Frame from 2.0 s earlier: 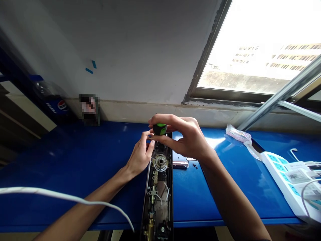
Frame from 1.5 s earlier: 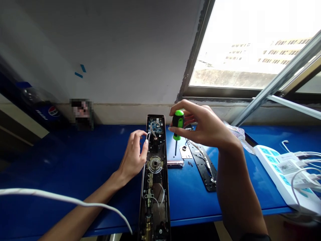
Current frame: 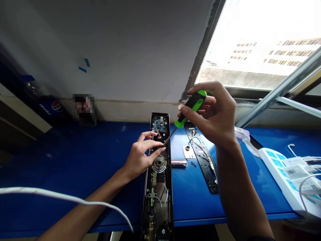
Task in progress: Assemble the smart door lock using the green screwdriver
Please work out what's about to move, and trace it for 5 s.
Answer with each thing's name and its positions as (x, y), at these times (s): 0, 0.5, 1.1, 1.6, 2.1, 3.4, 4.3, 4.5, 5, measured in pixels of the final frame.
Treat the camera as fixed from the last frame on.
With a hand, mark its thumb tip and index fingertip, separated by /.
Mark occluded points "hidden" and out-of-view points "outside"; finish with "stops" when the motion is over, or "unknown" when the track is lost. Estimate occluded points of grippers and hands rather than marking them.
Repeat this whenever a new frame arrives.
green and black screwdriver: (188, 112) (186, 114) (183, 113) (178, 121) (173, 121) (175, 126) stops
left hand: (164, 149)/(164, 146) (163, 149)/(165, 141) (161, 150)/(165, 138) (156, 146)/(161, 144) (156, 147)/(163, 142) (158, 147)/(163, 139) stops
right hand: (178, 113)/(185, 91) (180, 112)/(184, 94) (178, 117)/(182, 90) (173, 126)/(175, 110) (169, 128)/(163, 109) (176, 129)/(172, 112) (177, 122)/(169, 108) (175, 124)/(169, 110) (173, 124)/(169, 111)

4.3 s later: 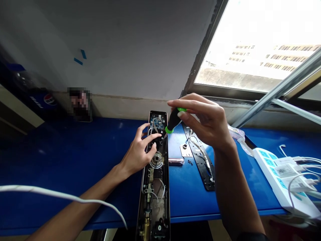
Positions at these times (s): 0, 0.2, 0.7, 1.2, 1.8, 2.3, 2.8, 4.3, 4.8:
green and black screwdriver: (173, 122) (174, 121) (175, 122) (172, 119) (175, 122) (175, 122) (171, 123) (187, 120) (198, 142)
open smart lock body: (155, 174) (155, 174) (155, 174) (155, 174) (155, 174) (155, 174) (155, 174) (155, 160) (157, 156)
right hand: (177, 119)/(169, 104) (175, 121)/(169, 106) (173, 121)/(169, 108) (179, 116)/(167, 98) (172, 123)/(170, 108) (171, 124)/(167, 109) (171, 125)/(163, 114) (182, 127)/(186, 115) (193, 144)/(198, 140)

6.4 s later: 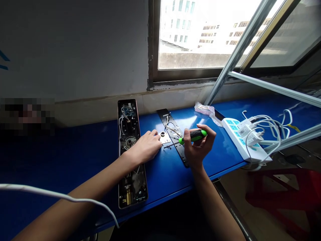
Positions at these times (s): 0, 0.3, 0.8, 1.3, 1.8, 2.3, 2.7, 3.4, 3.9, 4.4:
green and black screwdriver: (190, 137) (184, 138) (174, 128) (156, 118) (158, 119) (146, 116) (131, 115) (109, 133) (91, 147) (82, 147)
small black screw: hidden (160, 149) (140, 146) (124, 146) (127, 150) (124, 149) (115, 150) hidden hidden hidden
left hand: (157, 145)/(157, 151) (155, 146)/(155, 151) (142, 148)/(144, 146) (128, 149)/(130, 146) (129, 152)/(132, 146) (126, 153)/(130, 146) (123, 152)/(126, 144) (114, 155)/(122, 152) (114, 154)/(120, 151) (115, 150)/(119, 148)
right hand: (183, 132)/(197, 127) (178, 134)/(189, 128) (165, 122)/(183, 113) (148, 111)/(162, 104) (152, 111)/(163, 104) (138, 114)/(147, 95) (128, 126)/(131, 92) (114, 145)/(94, 115) (95, 158)/(72, 133) (98, 143)/(61, 135)

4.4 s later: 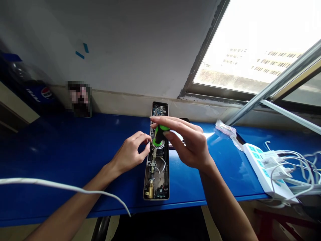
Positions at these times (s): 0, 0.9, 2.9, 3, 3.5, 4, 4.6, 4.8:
green and black screwdriver: (160, 135) (159, 136) (156, 139) (159, 136) (205, 128) (205, 133) (203, 134) (207, 134)
left hand: (149, 144)/(152, 143) (150, 147)/(152, 145) (150, 149)/(151, 142) (150, 149)/(151, 142) (153, 145)/(154, 135) (181, 149)/(181, 151) (180, 152)/(178, 154) (180, 151)/(178, 154)
right hand: (167, 135)/(153, 122) (155, 143)/(149, 129) (151, 147)/(143, 130) (156, 145)/(149, 125) (195, 133)/(211, 110) (198, 138)/(209, 121) (198, 138)/(207, 122) (201, 138)/(213, 122)

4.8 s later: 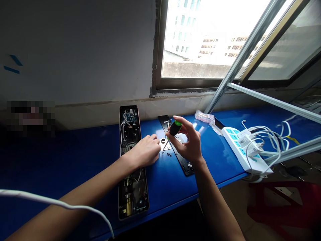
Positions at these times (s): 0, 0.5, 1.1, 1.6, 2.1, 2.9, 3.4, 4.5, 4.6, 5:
green and black screwdriver: (173, 131) (184, 128) (187, 124) (179, 126) (177, 127) (136, 141) (134, 146) (130, 146) (131, 145) (130, 149)
small black screw: (162, 151) (163, 147) (157, 148) (147, 157) (144, 158) hidden hidden hidden hidden hidden
left hand: (158, 152)/(156, 156) (162, 147)/(159, 151) (154, 150)/(159, 147) (147, 161)/(153, 153) (145, 160)/(151, 153) (134, 169)/(139, 158) (133, 168)/(139, 159) (130, 166)/(136, 155) stops
right hand: (169, 136)/(174, 118) (176, 133)/(189, 114) (181, 127)/(197, 107) (174, 127)/(189, 108) (170, 129)/(187, 110) (137, 153)/(127, 125) (136, 155)/(126, 133) (142, 142)/(123, 126) (141, 143)/(123, 129) (135, 148)/(121, 132)

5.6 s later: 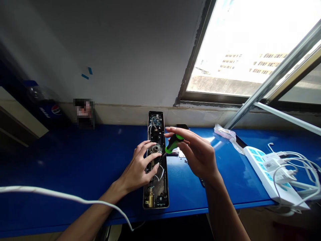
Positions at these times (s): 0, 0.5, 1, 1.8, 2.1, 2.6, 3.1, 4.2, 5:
green and black screwdriver: (173, 144) (175, 146) (178, 142) (206, 143) (199, 134) (182, 131) (182, 133) (181, 135) (178, 133)
small black screw: hidden hidden hidden (187, 155) (169, 152) (150, 151) (151, 153) (151, 156) (150, 152)
left hand: (157, 164)/(162, 155) (157, 163)/(162, 155) (159, 161)/(164, 153) (174, 158)/(179, 153) (158, 158)/(164, 151) (150, 155)/(152, 150) (150, 156)/(151, 154) (153, 159)/(149, 158) (150, 156)/(147, 156)
right hand: (177, 145)/(172, 130) (170, 147)/(171, 132) (171, 151)/(178, 128) (197, 147)/(211, 130) (187, 137)/(207, 117) (176, 131)/(192, 117) (177, 132)/(192, 117) (175, 134)/(191, 120) (173, 138)/(191, 116)

